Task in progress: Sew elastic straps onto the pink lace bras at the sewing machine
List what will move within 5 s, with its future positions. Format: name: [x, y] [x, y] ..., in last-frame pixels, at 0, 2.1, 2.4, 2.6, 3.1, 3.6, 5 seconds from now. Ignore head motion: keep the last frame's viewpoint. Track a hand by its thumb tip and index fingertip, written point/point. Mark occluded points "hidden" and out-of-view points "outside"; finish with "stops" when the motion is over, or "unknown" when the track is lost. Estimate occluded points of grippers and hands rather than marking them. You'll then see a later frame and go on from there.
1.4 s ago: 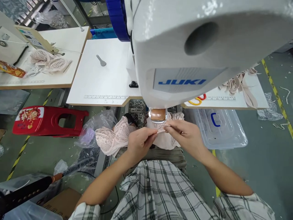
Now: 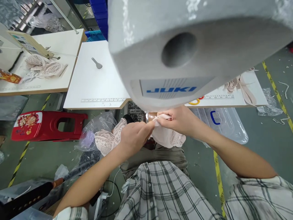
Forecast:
pink lace bra: [168, 136] [174, 129] [174, 129] [172, 129] [164, 130] [142, 152] [163, 148]
left hand: [151, 125]/[153, 122] [154, 120]/[154, 128] [151, 121]/[153, 124] [151, 121]/[154, 121] [151, 130]/[151, 128] [130, 134]/[131, 139] [149, 129]/[147, 137]

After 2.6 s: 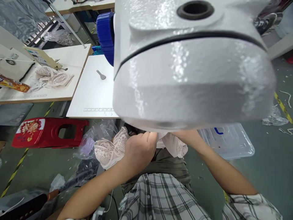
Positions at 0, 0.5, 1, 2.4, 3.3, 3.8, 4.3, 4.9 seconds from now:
pink lace bra: [173, 144] [165, 145] [142, 167] [164, 163] [150, 166] [148, 165] [148, 163] [160, 163]
red and yellow scissors: [195, 115] [195, 115] [195, 115] [192, 112] [161, 155] [161, 158] [163, 159] [192, 111]
left hand: [152, 135]/[154, 135] [151, 145]/[152, 142] [130, 148]/[131, 153] [150, 142]/[148, 150] [144, 144]/[146, 151] [145, 141]/[146, 148] [141, 140]/[142, 147] [137, 140]/[142, 140]
right hand: [164, 124]/[157, 120] [166, 140]/[166, 140] [136, 141]/[137, 140] [192, 108]/[190, 105] [163, 158]/[162, 150] [163, 162]/[162, 152] [164, 159]/[163, 152] [190, 110]/[190, 108]

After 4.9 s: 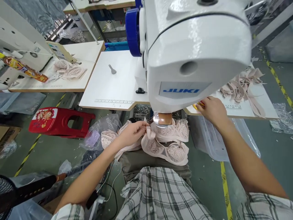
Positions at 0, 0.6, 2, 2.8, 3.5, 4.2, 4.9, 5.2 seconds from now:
pink lace bra: [164, 150] [174, 147] [176, 129] [175, 129] [176, 129] [173, 141] [175, 154] [174, 156]
red and yellow scissors: [198, 106] [204, 104] stops
left hand: [144, 127]/[148, 128] [171, 132]/[167, 142] [160, 120]/[160, 122] [162, 122]/[162, 122] [160, 124]/[163, 123] [170, 146]/[167, 136] [167, 149]/[167, 149] [166, 154]/[162, 154]
right hand: [196, 105]/[196, 103] [177, 129]/[169, 129] unknown

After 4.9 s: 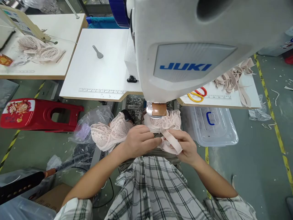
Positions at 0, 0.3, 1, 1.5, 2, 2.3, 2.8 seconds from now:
pink lace bra: [168, 145] [168, 148] [166, 147] [180, 160] [171, 154] [163, 151] [157, 151]
pink elastic strap: hidden hidden hidden hidden [212, 55] [210, 66] [165, 125]
left hand: [160, 141]/[161, 140] [159, 146]/[155, 146] [140, 161]/[135, 167] [181, 160]/[174, 160] [176, 146]/[166, 148] [162, 129]/[159, 134] [163, 138]/[148, 141]

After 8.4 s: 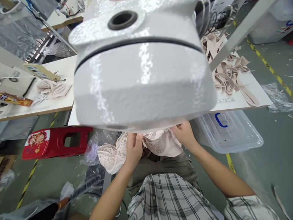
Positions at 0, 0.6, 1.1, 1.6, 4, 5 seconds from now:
pink lace bra: [161, 142] [157, 144] [157, 145] [155, 160] [170, 160] [149, 152]
right hand: [167, 120]/[166, 118] [165, 137]/[164, 129] [172, 138]/[169, 139] [168, 161]/[169, 167] [175, 173]/[177, 167] [162, 158]/[162, 160]

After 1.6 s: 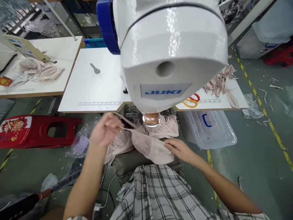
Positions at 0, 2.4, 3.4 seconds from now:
pink lace bra: [150, 147] [165, 145] [146, 139]
right hand: [162, 147]/[162, 153] [169, 156]/[171, 151] [157, 144]/[157, 146]

